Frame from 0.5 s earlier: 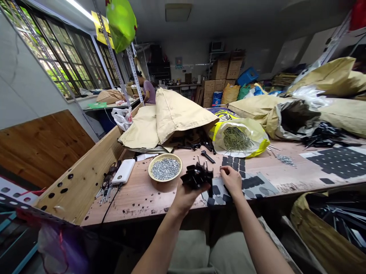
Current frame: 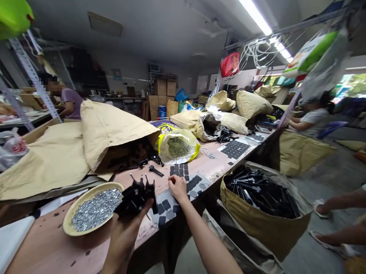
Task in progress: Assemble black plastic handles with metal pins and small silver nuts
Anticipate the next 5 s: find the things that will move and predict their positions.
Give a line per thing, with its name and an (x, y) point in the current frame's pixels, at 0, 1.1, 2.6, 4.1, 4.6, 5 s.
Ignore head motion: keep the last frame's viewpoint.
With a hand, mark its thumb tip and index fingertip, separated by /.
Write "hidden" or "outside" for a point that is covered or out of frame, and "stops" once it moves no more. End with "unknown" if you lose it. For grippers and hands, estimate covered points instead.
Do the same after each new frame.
bunch of black plastic handles with metal pins: (137, 198) (139, 198) (136, 200) (125, 207) (130, 210) (129, 202)
left hand: (152, 200)/(140, 190) (155, 206)/(150, 196) (153, 201)/(146, 193) (143, 206)/(135, 198) (145, 205)/(138, 195) (146, 202)/(138, 194)

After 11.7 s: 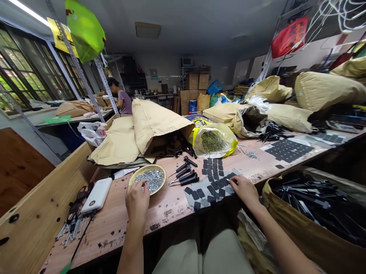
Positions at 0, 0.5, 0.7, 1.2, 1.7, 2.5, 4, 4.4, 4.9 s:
black plastic handle with metal pin: (232, 181) (254, 199) hidden hidden hidden hidden hidden hidden hidden
black plastic handle with metal pin: (189, 181) (189, 181) (189, 181) (189, 184) (187, 198) (189, 201) (241, 193) hidden hidden
small silver nut: hidden hidden hidden (157, 187) (174, 194) (180, 198) hidden hidden hidden
small silver nut: hidden hidden hidden hidden hidden hidden hidden (152, 178) (167, 191)
left hand: (147, 187)/(147, 184) (149, 188)/(149, 190) (147, 189)/(148, 191) (159, 186)/(156, 187) (172, 193)/(167, 185) (180, 197)/(172, 182) (147, 187)/(149, 189) (154, 179)/(154, 180) (165, 190)/(160, 186)
right hand: (226, 185)/(226, 188) (252, 200)/(253, 200) (252, 199)/(252, 198) (177, 188)/(176, 190) (182, 199)/(180, 198) (187, 203)/(184, 204) (240, 194)/(241, 196) (235, 191)/(236, 191) (178, 184)/(178, 186)

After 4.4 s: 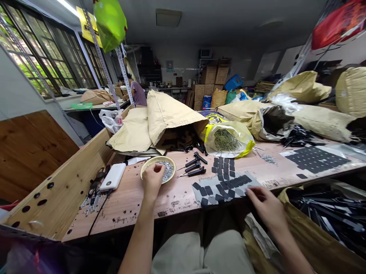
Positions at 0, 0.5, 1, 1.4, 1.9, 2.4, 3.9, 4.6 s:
black plastic handle with metal pin: (196, 172) (193, 175) (198, 189) (198, 189) (215, 189) (248, 184) hidden hidden
black plastic handle with metal pin: (192, 167) (192, 167) (192, 167) (192, 167) (192, 167) (192, 167) (192, 167) (198, 174)
small silver nut: (163, 167) (176, 180) (184, 182) (185, 182) hidden hidden hidden hidden
left hand: (165, 167)/(165, 169) (175, 180)/(170, 175) (183, 182)/(177, 174) (186, 182)/(178, 172) (186, 181)/(178, 170) (157, 169)/(157, 165) (161, 172)/(161, 174) (164, 171)/(165, 173)
right hand: (246, 191)/(247, 192) (186, 176)/(186, 178) (194, 188)/(191, 187) (194, 188)/(191, 187) (212, 186)/(211, 186) (240, 185)/(241, 188) (238, 193)/(237, 191) (193, 174)/(192, 174)

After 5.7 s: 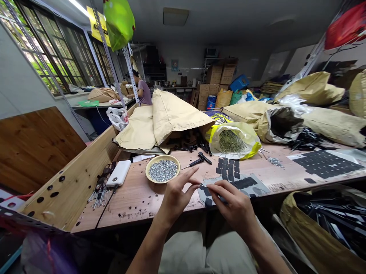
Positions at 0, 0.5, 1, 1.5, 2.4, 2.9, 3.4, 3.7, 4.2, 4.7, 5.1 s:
black plastic handle with metal pin: (207, 189) (208, 191) (213, 195) (213, 194) (217, 195) (245, 184) (240, 193) (240, 193) (281, 210) hidden hidden
small silver nut: (200, 184) (200, 186) (201, 185) (204, 187) (209, 189) hidden hidden hidden hidden hidden hidden
left hand: (199, 186)/(199, 165) (200, 188)/(192, 163) (200, 188)/(188, 162) (202, 190)/(196, 163) (205, 189)/(196, 165) (186, 175)/(179, 160) (165, 170)/(163, 168) (165, 171)/(165, 173) (163, 172)/(165, 174) (164, 167)/(166, 169) (174, 171)/(170, 165)
right hand: (213, 192)/(206, 188) (213, 195)/(207, 192) (215, 196)/(209, 192) (214, 198)/(210, 196) (215, 196)/(214, 195) (244, 182)/(241, 184) (244, 187)/(242, 190) (239, 189)/(238, 192) (273, 207)/(274, 207) (196, 172)/(191, 168) (194, 168)/(192, 169)

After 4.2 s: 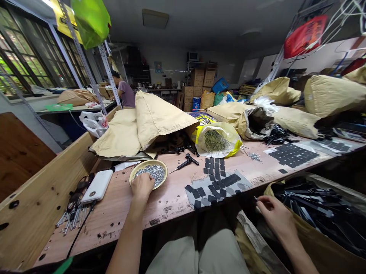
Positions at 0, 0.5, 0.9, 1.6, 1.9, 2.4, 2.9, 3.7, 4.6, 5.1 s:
black plastic handle with metal pin: (184, 164) (184, 164) (185, 173) (191, 193) (191, 193) (196, 196) (195, 196) (230, 184) (233, 177) (228, 180)
small silver nut: hidden hidden (162, 178) (181, 187) (183, 188) (185, 190) (188, 191) hidden hidden hidden
left hand: (149, 180)/(152, 183) (150, 175)/(152, 177) (160, 178)/(156, 172) (181, 187)/(174, 174) (182, 188)/(173, 175) (185, 189)/(174, 177) (187, 191)/(176, 177) (188, 195)/(180, 184) (182, 192)/(177, 187) (180, 190)/(176, 186)
right hand: (256, 201)/(256, 201) (184, 176)/(179, 173) (181, 173)/(180, 174) (191, 194)/(188, 193) (190, 196)/(187, 196) (191, 196)/(188, 198) (193, 194)/(188, 199) (225, 183)/(224, 186) (226, 181)/(224, 183) (224, 183)/(222, 185)

